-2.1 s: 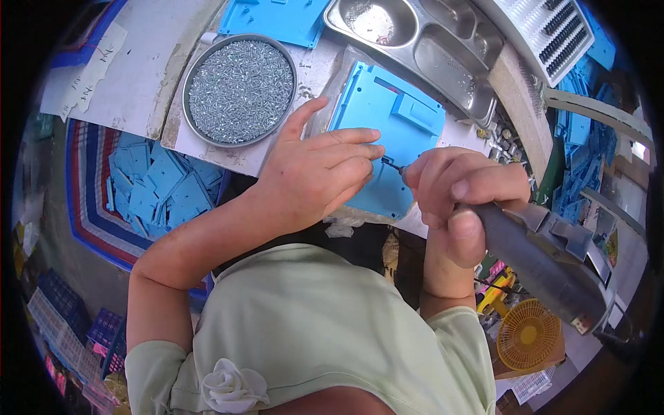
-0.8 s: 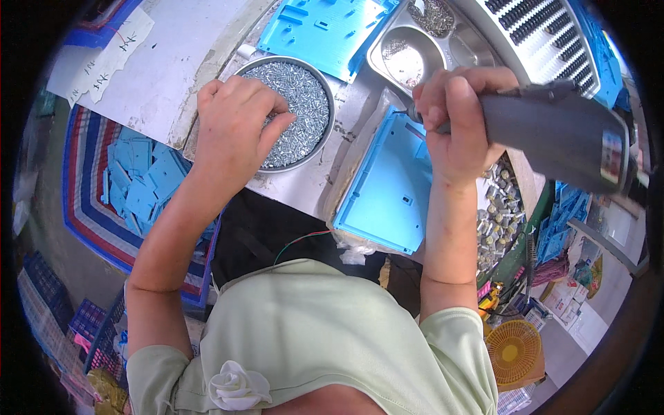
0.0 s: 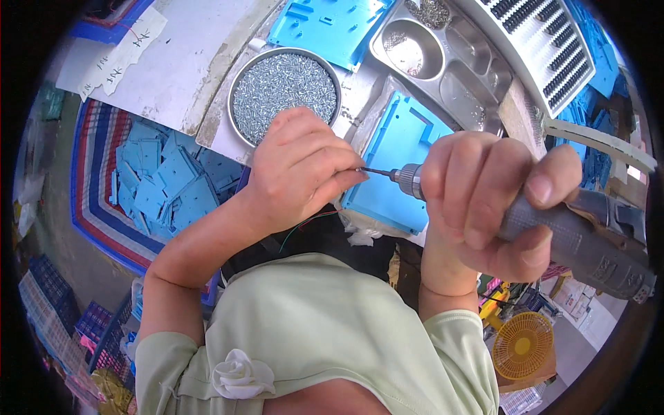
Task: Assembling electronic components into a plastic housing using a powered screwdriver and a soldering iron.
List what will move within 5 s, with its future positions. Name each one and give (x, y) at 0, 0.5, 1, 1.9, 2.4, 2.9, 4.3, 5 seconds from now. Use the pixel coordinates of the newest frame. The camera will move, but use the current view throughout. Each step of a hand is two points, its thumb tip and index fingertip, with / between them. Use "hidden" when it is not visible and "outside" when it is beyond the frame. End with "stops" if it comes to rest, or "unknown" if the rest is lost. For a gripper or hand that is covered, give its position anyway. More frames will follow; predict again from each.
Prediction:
grey powered screwdriver: (539, 223) (519, 247) (482, 213) (459, 291) (547, 244) (539, 235) (578, 280) (582, 204)
closed blue plastic housing: (399, 156) (399, 156) (399, 156) (399, 156) (407, 165) (403, 165) (182, 148) hidden
left hand: (349, 175)/(354, 162) (346, 181)/(346, 173) (338, 178)/(339, 172) (295, 159)/(321, 139) (386, 192)/(407, 177) (381, 192)/(406, 178) (149, 154)/(132, 140) unknown
right hand: (543, 255)/(549, 190) (490, 246)/(485, 186) (390, 191)/(406, 156) (337, 249)/(370, 223) (523, 215)/(533, 196) (496, 194)/(502, 180) (562, 261)/(569, 235) (561, 186)/(561, 162)

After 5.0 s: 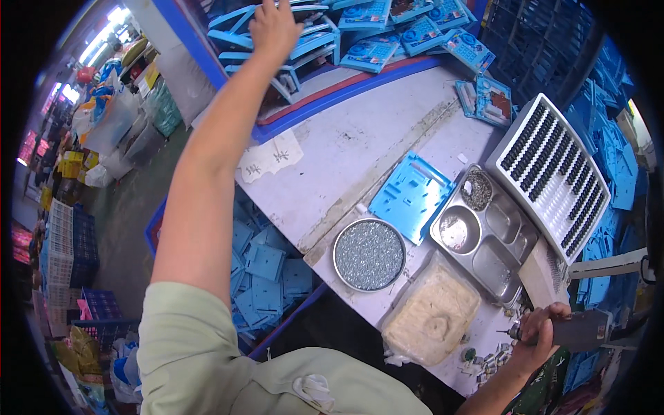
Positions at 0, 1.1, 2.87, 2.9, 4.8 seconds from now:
left hand: (299, 26)/outside (397, 318)/(411, 283) (374, 341)/(381, 333) (376, 338)/(384, 331) (375, 331)/(387, 326)
right hand: (548, 322)/(554, 304) (474, 319)/(485, 298) (384, 345)/(395, 335) (383, 347)/(395, 335) (427, 348)/(433, 340)

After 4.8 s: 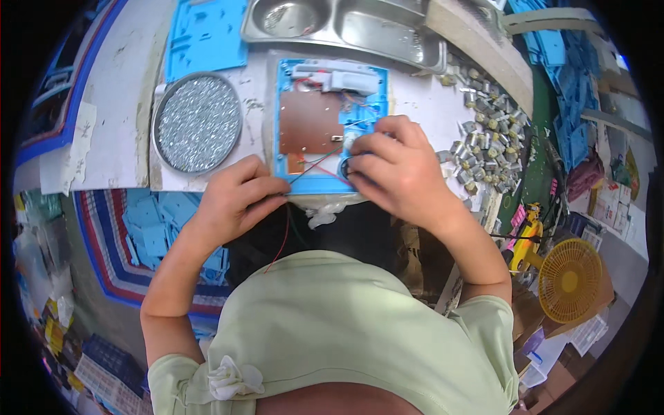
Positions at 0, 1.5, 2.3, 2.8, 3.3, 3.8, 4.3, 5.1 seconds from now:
white plastic part: hidden (439, 158) (404, 188) (437, 170) (379, 147) (368, 142) stops
small metal motor: hidden hidden hidden hidden hidden hidden (472, 126) (440, 133)
left hand: (280, 199)/(285, 185) (344, 65)/(356, 43) (344, 154)/(346, 148) (364, 138)/(363, 129) (331, 129)/(331, 121) (342, 148)/(350, 136) (331, 164)/(342, 152) (415, 134)/(412, 123)
right hand: (359, 177)/(356, 164) (432, 175)/(446, 139) (397, 202)/(407, 172) (431, 188)/(444, 163) (391, 161)/(392, 142) (379, 154)/(378, 136) (478, 135)/(477, 118) (442, 142)/(440, 121)

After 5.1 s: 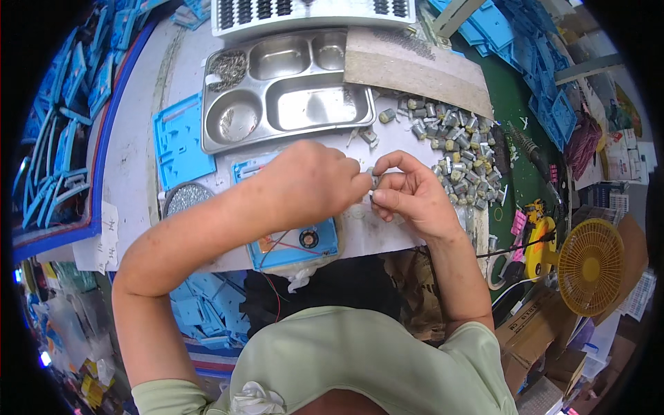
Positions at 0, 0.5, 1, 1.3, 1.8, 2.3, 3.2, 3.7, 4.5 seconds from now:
small metal motor: (375, 184) (408, 172) (424, 177) (394, 197) (389, 201) (320, 231) (315, 249) (367, 212) (355, 188)
left hand: (352, 194)/(344, 185) (396, 45)/(392, 39) (402, 41)/(406, 37) (407, 169)/(412, 159) (305, 252)/(304, 233) (310, 254)/(301, 231) (303, 255)/(294, 247) (296, 195)/(301, 179) (291, 210)/(296, 196)
right hand: (376, 193)/(374, 172) (405, 192)/(406, 152) (419, 198)/(421, 163) (401, 208)/(389, 190) (392, 216)/(378, 191) (323, 247)/(312, 212) (328, 256)/(314, 246) (369, 221)/(367, 204) (362, 201)/(359, 180)

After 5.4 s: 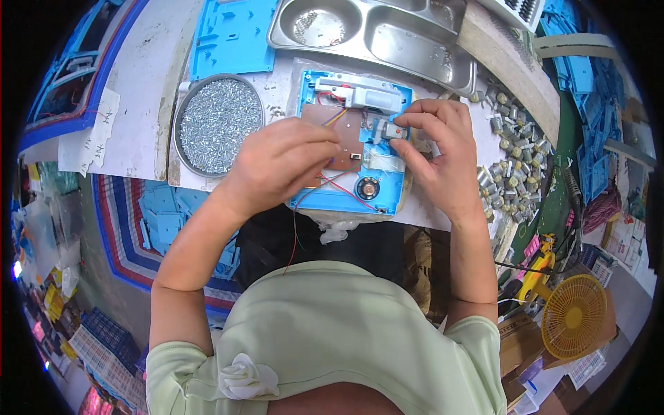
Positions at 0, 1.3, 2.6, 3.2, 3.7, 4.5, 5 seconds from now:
small metal motor: (391, 131) hidden (376, 122) (390, 132) stops
left hand: (320, 161)/(332, 147) (321, 154)/(332, 136) (287, 109)/(284, 101) (378, 121)/(378, 118) (373, 125)/(374, 123) (373, 130)/(370, 128) (369, 125)/(369, 122)
right hand: (399, 143)/(403, 123) (362, 130)/(356, 116) (384, 129)/(394, 127) (392, 130)/(400, 123) (393, 131)/(402, 125) (390, 142)/(401, 135) (383, 128)/(389, 120)

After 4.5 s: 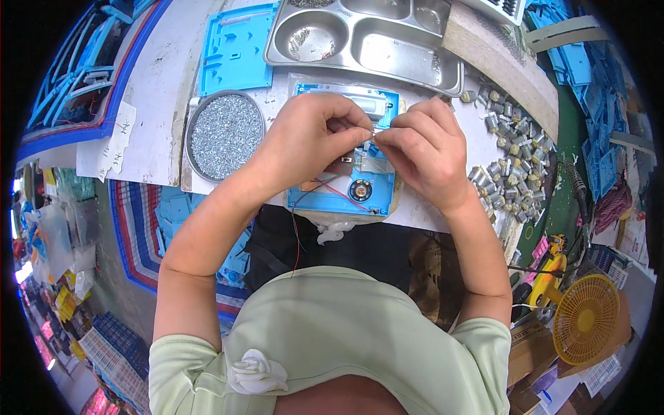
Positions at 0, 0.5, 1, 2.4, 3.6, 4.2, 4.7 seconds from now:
black soldering iron: (578, 185) (578, 185) (578, 185) (445, 205) (455, 205) (457, 206) (456, 194)
left hand: (363, 135)/(361, 134) (360, 131)/(360, 128) (365, 135)/(364, 127) (365, 147)/(369, 138) (366, 146)/(368, 138) (365, 143)/(367, 134) (371, 133)/(378, 127)
right hand: (379, 145)/(387, 138) (372, 132)/(379, 125) (409, 145)/(417, 137) (428, 216)/(443, 198) (437, 217)/(457, 199) (436, 213)/(454, 197) (435, 204)/(454, 187)

